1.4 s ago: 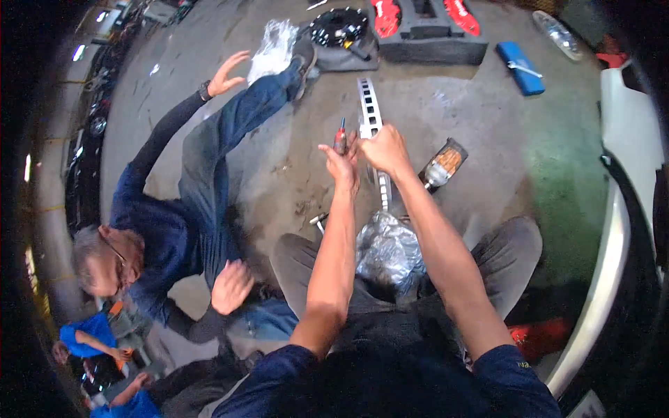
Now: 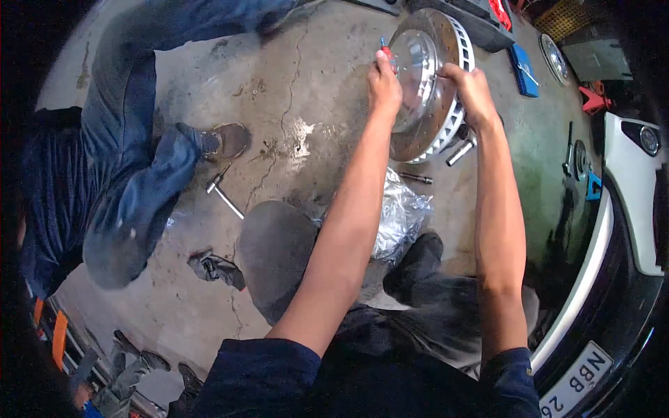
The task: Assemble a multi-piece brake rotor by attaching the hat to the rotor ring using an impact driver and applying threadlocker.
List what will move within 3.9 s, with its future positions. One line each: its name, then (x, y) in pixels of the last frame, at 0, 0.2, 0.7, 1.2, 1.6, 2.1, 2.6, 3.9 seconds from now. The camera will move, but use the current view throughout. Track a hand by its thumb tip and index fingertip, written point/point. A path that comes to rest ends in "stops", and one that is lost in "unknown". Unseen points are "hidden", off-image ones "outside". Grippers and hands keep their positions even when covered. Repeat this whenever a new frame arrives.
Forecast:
vented metal brake rotor: (430, 86) (423, 87) (423, 80) (427, 83) (409, 78) (416, 83) stops
red threadlocker bottle: (387, 54) (395, 56) (382, 58) (387, 59) (381, 62) (340, 133) (338, 144) (538, 145)
left hand: (382, 51)/(395, 60) (392, 53)/(395, 66) (387, 59)/(385, 66) (381, 59)/(386, 66) (373, 59)/(382, 69) (351, 132)/(330, 132) (351, 147)/(337, 140) (485, 130)/(483, 121)
right hand: (443, 71)/(441, 84) (439, 65)/(435, 80) (434, 57)/(429, 72) (433, 53)/(436, 70) (411, 154)/(420, 146) (397, 214)/(395, 206) (384, 221)/(389, 213) (536, 166)/(546, 140)

